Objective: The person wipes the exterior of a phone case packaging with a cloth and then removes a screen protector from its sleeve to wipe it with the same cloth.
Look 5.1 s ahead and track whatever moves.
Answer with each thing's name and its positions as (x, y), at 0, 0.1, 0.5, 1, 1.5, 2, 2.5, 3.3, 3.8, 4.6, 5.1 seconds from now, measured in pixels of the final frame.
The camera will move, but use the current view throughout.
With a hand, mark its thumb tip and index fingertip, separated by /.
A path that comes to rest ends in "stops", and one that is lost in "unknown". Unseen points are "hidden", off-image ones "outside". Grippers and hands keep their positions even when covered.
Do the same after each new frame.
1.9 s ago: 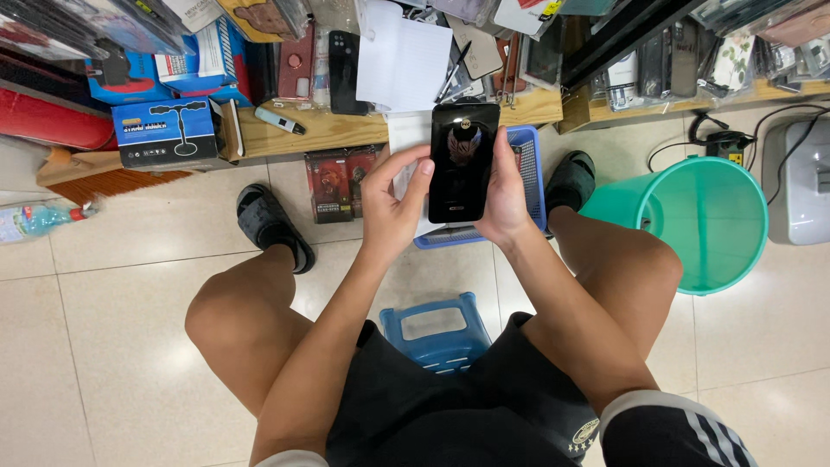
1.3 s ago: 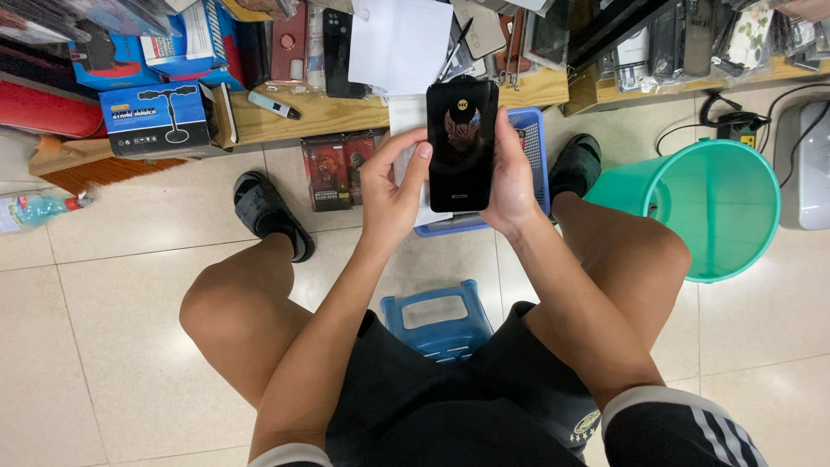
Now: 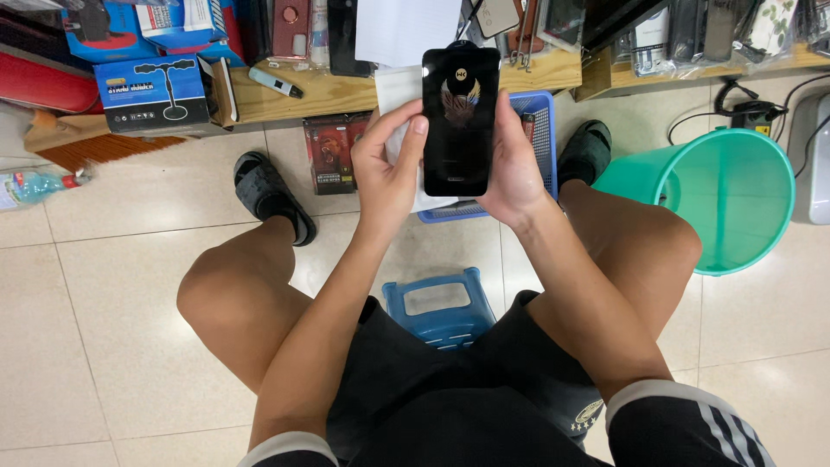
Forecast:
black glass screen protector: (459, 121) (459, 116) (453, 108) (449, 138) (499, 117) (496, 137) (491, 137) (525, 118) (556, 84) (558, 82) (536, 92)
white paper sleeve: (405, 123) (404, 125) (423, 126) (400, 118) (391, 123) (412, 130) (419, 134) (433, 133) (442, 130) stops
left hand: (423, 123)/(423, 103) (422, 121)/(420, 97) (417, 125)/(407, 83) (417, 118)/(384, 78) (395, 98)/(389, 102) (415, 109)/(418, 105) (419, 110)/(425, 108) (426, 123)/(419, 108) (440, 131)/(429, 122) (444, 134)/(431, 124) (449, 136)/(440, 129)
right hand: (504, 86)/(437, 97) (504, 85)/(430, 102) (442, 127)/(469, 77) (442, 136)/(451, 95) (499, 90)/(456, 91) (560, 91)/(450, 118) (551, 87)/(447, 117) (595, 75)/(497, 44) (622, 50)/(606, 42) (609, 52)/(599, 50) (577, 60)/(596, 51)

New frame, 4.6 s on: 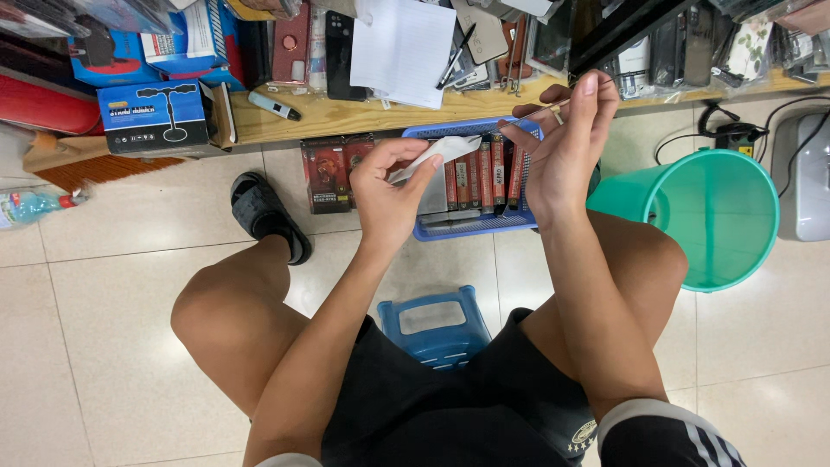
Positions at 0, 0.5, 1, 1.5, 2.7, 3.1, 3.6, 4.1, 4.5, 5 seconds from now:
black glass screen protector: (545, 109) (523, 117) (518, 121) (473, 130) (425, 144) (417, 144) hidden hidden hidden hidden
white paper sleeve: (437, 154) (435, 158) (429, 167) (424, 175) (384, 184) (390, 172) (383, 163) (404, 177) (399, 194) (439, 139)
left hand: (437, 157)/(425, 148) (442, 159)/(434, 152) (444, 161)/(437, 151) (427, 159)/(426, 139) (445, 202)/(411, 114) (437, 189)/(406, 113) (438, 191)/(416, 120) (445, 200)/(429, 133) (459, 205)/(434, 131) (407, 143)/(397, 134)
right hand: (590, 82)/(582, 79) (560, 89)/(579, 80) (544, 92)/(584, 78) (524, 109)/(509, 116) (433, 141)/(425, 158) (459, 137)/(417, 164) (468, 144)/(413, 170) (447, 153)/(425, 166) (464, 156)/(453, 163) (501, 137)/(497, 139)

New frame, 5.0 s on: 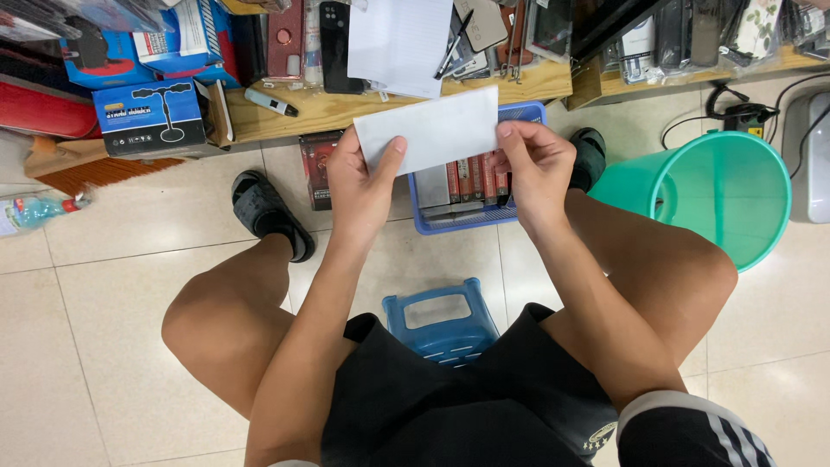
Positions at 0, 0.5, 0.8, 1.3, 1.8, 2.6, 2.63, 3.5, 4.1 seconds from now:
white paper sleeve: (427, 131) (469, 129) (480, 159) (479, 166) stops
white paper sleeve: (432, 185) (432, 185) (432, 185) (432, 185) (432, 185) (432, 185) (432, 185) (432, 185) (361, 194)
left hand: (404, 136)/(393, 127) (453, 182)/(425, 155) (447, 179)/(432, 150) (448, 192)/(445, 173) (410, 177)/(428, 171) (391, 177)/(366, 157) (390, 177)/(365, 157) (392, 181)/(360, 165) (386, 171)/(361, 158)
right hand: (501, 127)/(497, 129) (473, 139)/(467, 139) (489, 163)/(491, 159) (488, 173)/(491, 169) (450, 190)/(456, 193) (444, 194)/(448, 194) (443, 195)/(448, 195) (440, 200)/(445, 199) (433, 183)/(435, 181)

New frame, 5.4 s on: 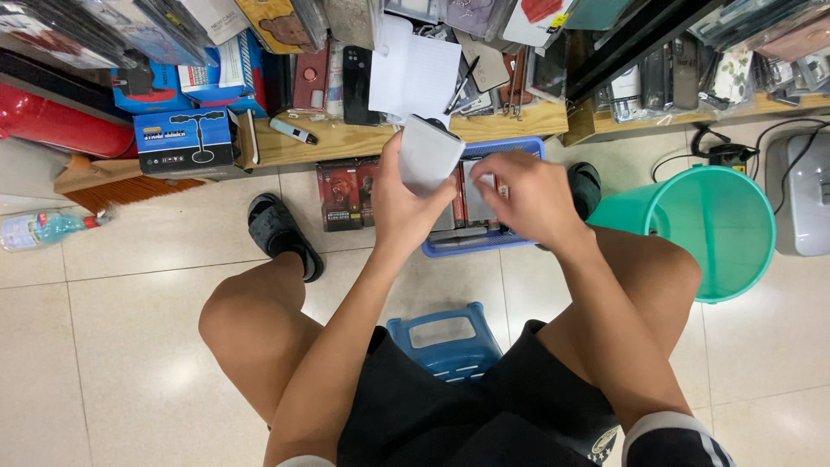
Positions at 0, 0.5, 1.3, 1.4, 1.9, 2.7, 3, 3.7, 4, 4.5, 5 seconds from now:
black glass screen protector: (437, 125) (483, 154) (579, 108) (577, 106) (477, 159) (473, 157) (473, 156) (474, 159) (476, 162) (471, 155) (461, 148)
white paper sleeve: (428, 156) (485, 157) (501, 155) (478, 156) (456, 133) (451, 123) (451, 125) (454, 126) (457, 126) (443, 133) (469, 107)
left hand: (454, 180)/(410, 131) (461, 209)/(445, 142) (471, 210)/(454, 159) (469, 193)/(434, 141) (435, 154)/(446, 137) (440, 156)/(443, 141) (442, 156)/(444, 140) (447, 157)/(449, 140) (453, 159)/(455, 144) (440, 152)/(431, 127) (438, 161)/(448, 184)
right hand: (475, 193)/(473, 186) (497, 143)/(492, 150) (634, 109)/(549, 70) (636, 101)/(545, 83) (516, 125)/(469, 123) (509, 126)/(471, 120) (510, 123)/(473, 117) (506, 126)/(467, 129) (508, 120)/(476, 129) (504, 115)/(479, 131) (476, 146)/(462, 164)

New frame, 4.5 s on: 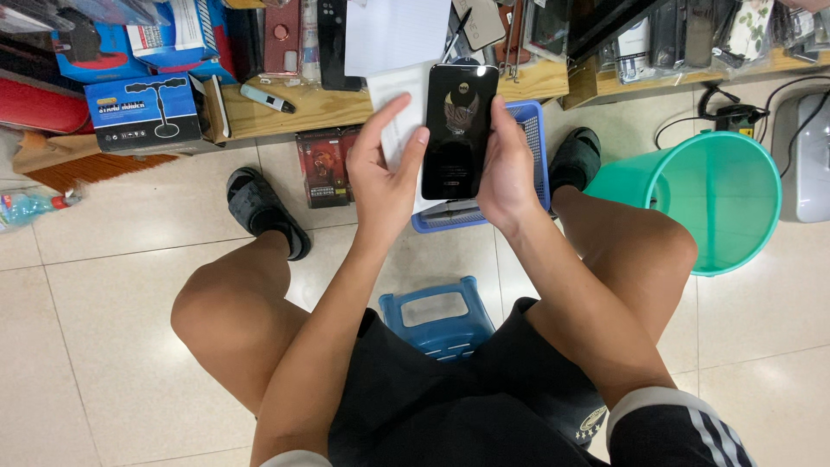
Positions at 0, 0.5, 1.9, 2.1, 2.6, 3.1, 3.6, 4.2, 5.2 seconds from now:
black glass screen protector: (458, 131) (447, 122) (498, 117) (490, 126) (482, 127) (469, 126) (486, 146) (475, 122) (544, 67)
white paper sleeve: (403, 132) (420, 116) (385, 140) (394, 147) (403, 149) (435, 168) (443, 201) (419, 148) (446, 144)
left hand: (421, 130)/(410, 100) (421, 138)/(433, 162) (375, 109)/(388, 134) (391, 111)/(407, 116) (394, 118)/(401, 100) (450, 148)/(459, 122) (447, 151)/(466, 141) (430, 131)/(431, 105) (453, 151)/(443, 128)
right hand: (494, 85)/(467, 103) (463, 120)/(448, 141) (539, 83)/(462, 81) (553, 87)/(456, 72) (532, 96)/(448, 87) (463, 109)/(481, 83) (503, 78)/(498, 66) (479, 107)/(494, 66) (588, 53)/(631, 17)

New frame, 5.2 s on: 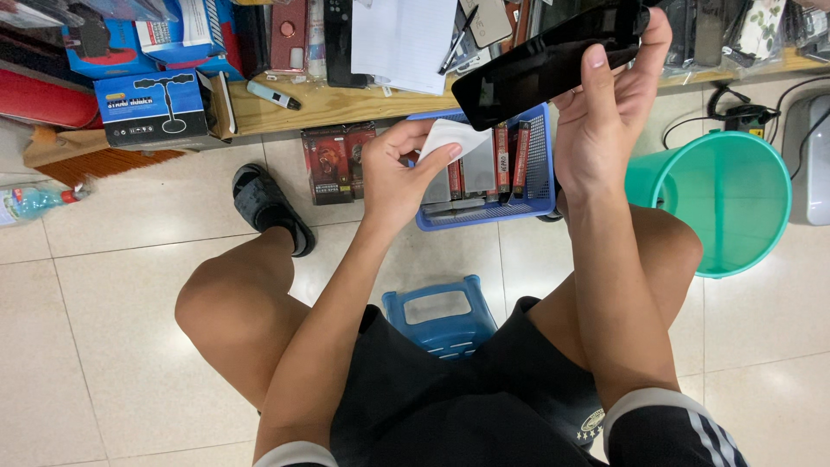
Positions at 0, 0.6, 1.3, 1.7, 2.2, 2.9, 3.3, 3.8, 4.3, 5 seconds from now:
black glass screen protector: (550, 64) (549, 64) (522, 91) (473, 115) (527, 60) hidden hidden hidden hidden hidden
white paper sleeve: (450, 141) (452, 142) (456, 164) (441, 175) (447, 107) (411, 115) (425, 148) (469, 127) (468, 126) (481, 159)
left hand: (458, 148)/(448, 125) (459, 149)/(449, 127) (464, 157)/(461, 137) (455, 154)/(450, 129) (354, 89)/(380, 81) (463, 152)/(419, 72) (465, 169)/(428, 85) (435, 141)/(432, 119) (443, 162)/(424, 123) (416, 177)/(432, 166)
right hand: (595, 50)/(639, 13) (592, 49)/(635, 16) (547, 68)/(583, 31) (500, 87)/(498, 59) (526, 74)/(544, 48) (466, 113)/(429, 124) (450, 128)/(438, 127) (518, 86)/(513, 73) (475, 126)/(473, 119) (494, 166)/(501, 150)

